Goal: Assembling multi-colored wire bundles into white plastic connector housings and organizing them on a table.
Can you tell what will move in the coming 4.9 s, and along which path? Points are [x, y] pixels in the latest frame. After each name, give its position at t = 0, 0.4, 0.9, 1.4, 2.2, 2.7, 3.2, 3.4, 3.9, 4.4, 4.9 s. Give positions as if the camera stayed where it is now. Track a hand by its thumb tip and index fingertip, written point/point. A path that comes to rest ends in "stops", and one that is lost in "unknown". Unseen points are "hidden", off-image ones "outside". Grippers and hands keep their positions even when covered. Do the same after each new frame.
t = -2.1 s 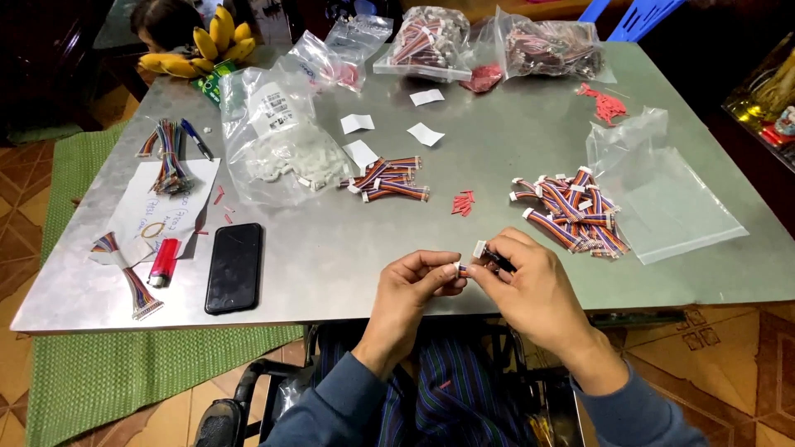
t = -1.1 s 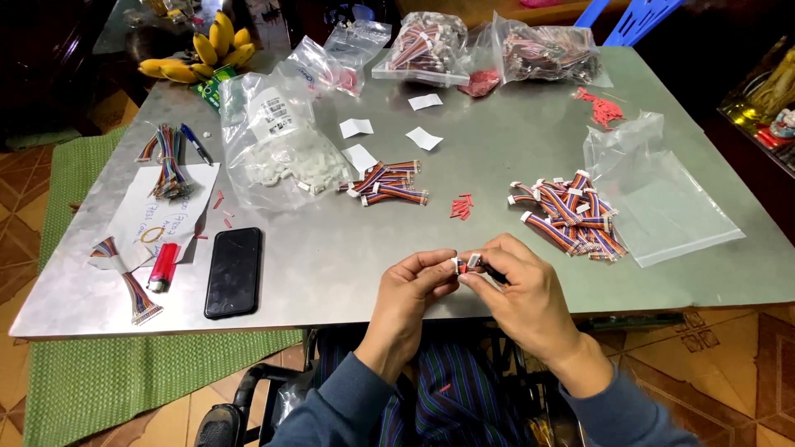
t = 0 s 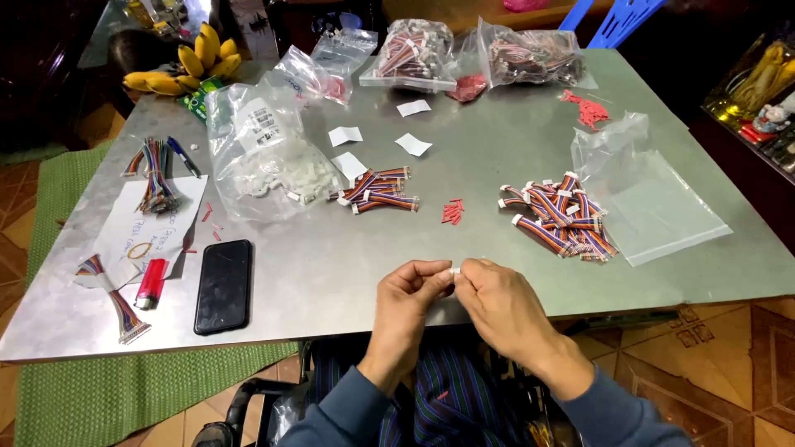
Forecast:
black tool with white connector tip: hidden hidden [555, 192] [517, 206] [487, 220] [475, 221] [498, 240] [507, 239] [536, 236] [495, 256] [492, 248]
multicolored ribbon cable with white connectors: [456, 272] [448, 270] [563, 181] hidden hidden hidden hidden hidden hidden hidden hidden
multicolored ribbon cable with white connectors: hidden hidden hidden hidden [355, 225] [328, 231] [438, 229] [443, 230] [449, 234] [464, 278] [465, 275]
small bunch of ribbon cables: [378, 190] [378, 190] [384, 188] [373, 228] [359, 229] stops
white paper slip: [349, 165] [349, 165] [345, 161] [357, 188] stops
left hand: [452, 275]/[451, 266] [440, 269]/[442, 264] [402, 209]/[392, 181] [373, 259]/[362, 214] [335, 244]/[334, 238] [312, 233]/[315, 229] [408, 253]/[409, 239] [410, 253]/[410, 239] [414, 254]/[414, 243] [444, 272]/[446, 259] [437, 267]/[440, 260]
right hand: [460, 277]/[482, 297] [453, 276]/[473, 293] [552, 204]/[569, 207] [502, 212]/[509, 214] [479, 228]/[477, 226] [469, 232]/[471, 225] [485, 245]/[476, 244] [491, 245]/[481, 237] [500, 245]/[501, 231] [459, 274]/[474, 272] [474, 255]/[473, 253]

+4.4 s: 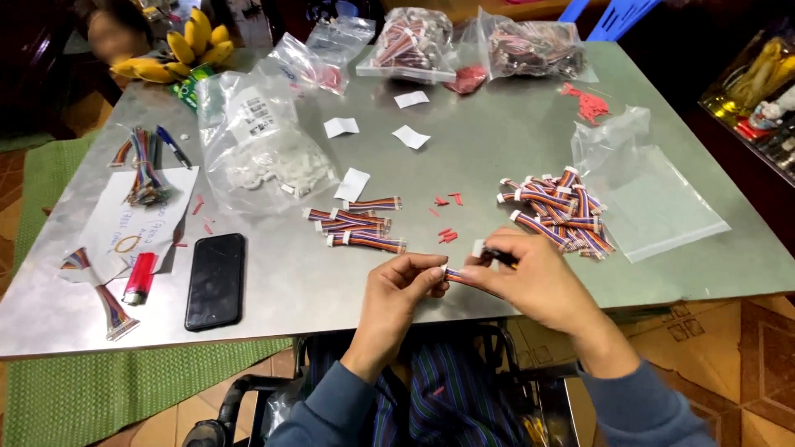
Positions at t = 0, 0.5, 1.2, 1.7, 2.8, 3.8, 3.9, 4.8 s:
black tool with white connector tip: [494, 255] [492, 247] [470, 267] [467, 257] hidden [549, 242] [563, 242] [551, 250]
multicolored ribbon cable with white connectors: [462, 277] [463, 274] [446, 265] [443, 263] [451, 272] [523, 242] [536, 239] [525, 250]
left hand: [442, 270]/[444, 257] [435, 266]/[438, 258] [440, 261]/[439, 252] [431, 260]/[435, 252] [447, 271]/[448, 265] [331, 330]/[310, 283] [300, 355]/[239, 287] [331, 379]/[304, 302]
right hand: [457, 273]/[473, 271] [473, 254]/[472, 252] [444, 269]/[442, 255] [461, 259]/[466, 281] [457, 279]/[474, 296] [525, 252]/[526, 260] [538, 248]/[546, 263] [528, 256]/[535, 274]

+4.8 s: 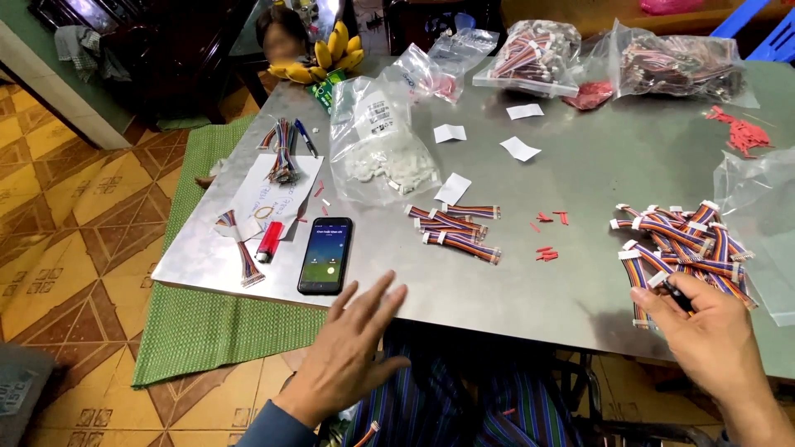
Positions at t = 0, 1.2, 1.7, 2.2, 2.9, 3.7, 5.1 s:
black tool with white connector tip: [671, 289] [652, 293] [657, 294] [598, 310] [570, 324] [574, 316] [567, 320]
multicolored ribbon cable with white connectors: [637, 283] [619, 289] [622, 289] [569, 313] [554, 343] [541, 329] [557, 360]
left hand: [409, 365]/[401, 288] [425, 312]/[383, 227] [385, 289]/[330, 215] [475, 302]/[490, 297] [522, 309]/[527, 323] [521, 309]/[525, 326] [533, 322]/[529, 333]
right hand: [640, 291]/[645, 312] [623, 299]/[642, 322] [626, 298]/[630, 312] [570, 320]/[580, 334] [544, 329]/[556, 352] [540, 326]/[541, 332] [543, 325]/[551, 347]

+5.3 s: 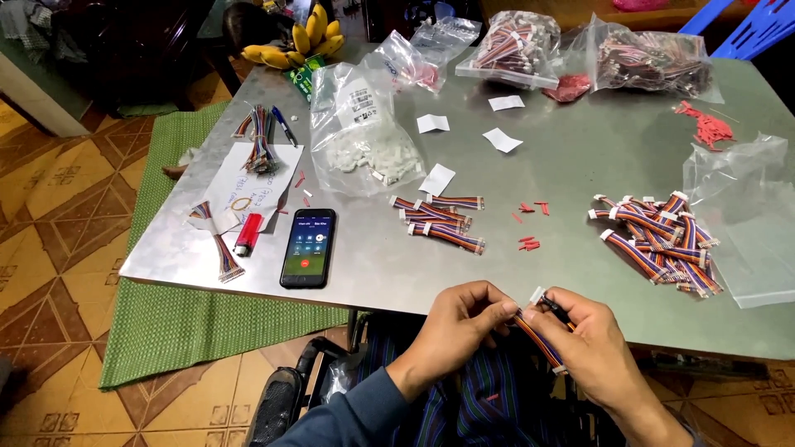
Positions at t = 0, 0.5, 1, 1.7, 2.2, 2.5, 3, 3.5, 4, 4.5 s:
black tool with white connector tip: [550, 304] [551, 305] [551, 304] [552, 305] [548, 306] [540, 312] [640, 251] [611, 251] [538, 211] [566, 216]
multicolored ribbon cable with white connectors: [540, 341] [541, 342] [541, 341] [541, 342] [535, 338] [519, 316] [616, 242] hidden hidden hidden
multicolored ribbon cable with white connectors: hidden hidden hidden hidden hidden hidden hidden [460, 196] [466, 225] [457, 224]
left hand: [515, 305]/[513, 317] [515, 306]/[513, 319] [513, 304]/[511, 319] [511, 302]/[515, 319] [508, 298]/[510, 312] [501, 295]/[503, 312] [432, 217]/[439, 211] [436, 196]/[438, 195] [441, 239]/[449, 230] [426, 243]/[427, 233]
right hand: [525, 311]/[527, 327] [526, 310]/[534, 330] [525, 311]/[531, 328] [526, 306]/[533, 328] [525, 308]/[532, 329] [517, 320]/[531, 338] [618, 253]/[624, 263] [589, 259]/[600, 264] [523, 223]/[528, 220] [545, 221]/[550, 227]

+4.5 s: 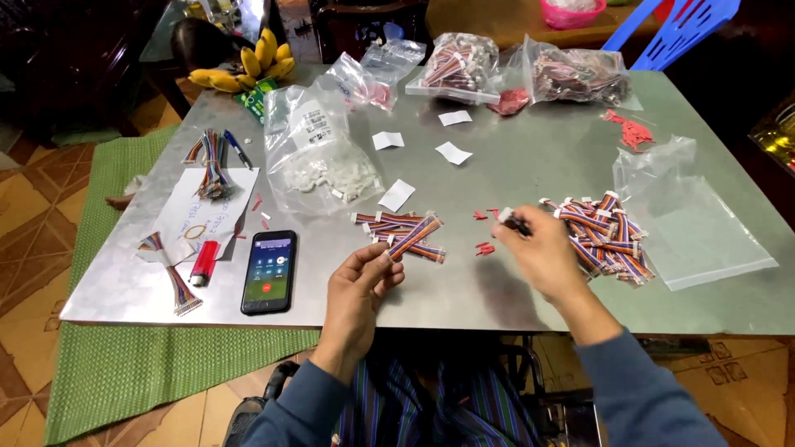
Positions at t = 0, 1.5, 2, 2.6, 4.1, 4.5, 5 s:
black tool with white connector tip: [513, 221] [500, 275] [483, 283] [483, 274] [495, 291] [587, 276] [574, 283]
multicolored ribbon cable with white connectors: [414, 237] [459, 272] [460, 278] [462, 279] [462, 295] [556, 256] [551, 263]
left hand: [386, 258]/[386, 248] [440, 271]/[443, 263] [452, 278]/[454, 272] [452, 280]/[456, 274] [438, 293]/[441, 286] [305, 328]/[254, 268] [315, 337]/[246, 270]
right hand: [495, 227]/[500, 232] [473, 280]/[470, 262] [462, 286]/[459, 266] [460, 285]/[457, 276] [478, 310]/[492, 310] [558, 284]/[566, 289] [547, 289]/[572, 307]

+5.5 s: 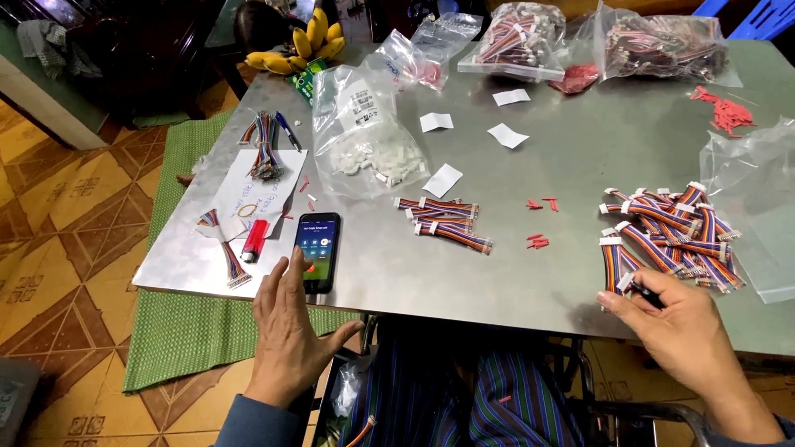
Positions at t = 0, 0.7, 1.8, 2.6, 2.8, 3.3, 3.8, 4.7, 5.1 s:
black tool with white connector tip: [638, 289] [640, 290] [549, 338] [559, 296] [563, 291] hidden hidden [639, 193] [563, 191]
multicolored ribbon cable with white connectors: [612, 267] [614, 267] [521, 333] [525, 303] [527, 292] [519, 288] [514, 281] [619, 205] hidden
left hand: [359, 327]/[297, 253] [359, 326]/[305, 253] [507, 303]/[513, 306] [520, 299]/[524, 299] [506, 283]/[512, 278] [507, 284]/[514, 276] [508, 281]/[511, 275] [441, 232]/[446, 223] [439, 237]/[440, 227]
right hand: [606, 295]/[632, 311] [607, 294]/[647, 314] [525, 355]/[552, 366] [534, 311]/[546, 317] [549, 294]/[560, 318] [524, 295]/[547, 318] [517, 287]/[536, 309] [630, 210]/[633, 201] [549, 204]/[554, 194]

